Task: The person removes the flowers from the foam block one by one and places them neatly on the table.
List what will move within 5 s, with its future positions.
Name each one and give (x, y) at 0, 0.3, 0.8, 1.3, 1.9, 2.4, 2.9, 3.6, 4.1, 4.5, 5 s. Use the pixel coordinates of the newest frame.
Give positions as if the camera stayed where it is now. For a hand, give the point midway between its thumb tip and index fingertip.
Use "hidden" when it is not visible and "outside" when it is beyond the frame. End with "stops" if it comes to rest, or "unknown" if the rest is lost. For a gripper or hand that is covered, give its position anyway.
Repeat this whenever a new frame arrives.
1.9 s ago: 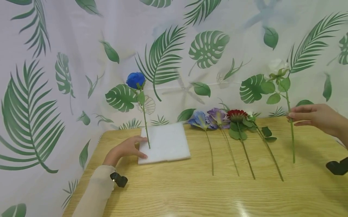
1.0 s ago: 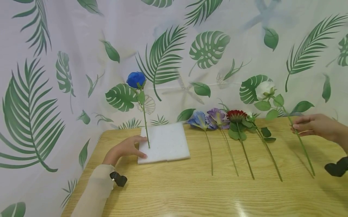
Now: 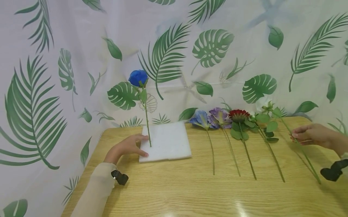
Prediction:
white rose with long green stem: (285, 125) (284, 127) (284, 129) (281, 131) (278, 134) stops
right hand: (286, 133) (286, 135) (287, 136) (285, 138) (281, 140) (280, 139) (281, 138) (277, 129) (245, 114) (212, 108) (179, 114)

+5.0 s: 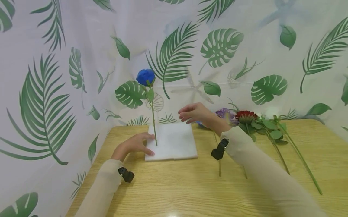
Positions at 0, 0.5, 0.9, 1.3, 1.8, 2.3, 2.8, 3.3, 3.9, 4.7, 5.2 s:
blue rose with green stem: (152, 104) (152, 104) (152, 104) (150, 105) (152, 106) (151, 106) (151, 106) (153, 106) (152, 99) (170, 101) (186, 100)
right hand: (185, 114) (168, 119) (163, 122) (160, 125) (160, 128) (159, 128) (159, 127) (160, 126) (161, 119) (179, 122) (194, 121)

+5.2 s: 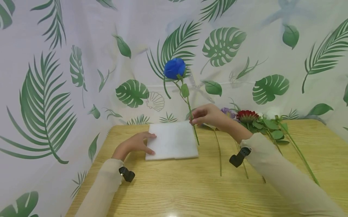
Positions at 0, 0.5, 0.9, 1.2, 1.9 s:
blue rose with green stem: (188, 99) (209, 98) (231, 94) (255, 86) (289, 96)
right hand: (195, 120) (213, 117) (233, 112) (253, 108) (284, 115)

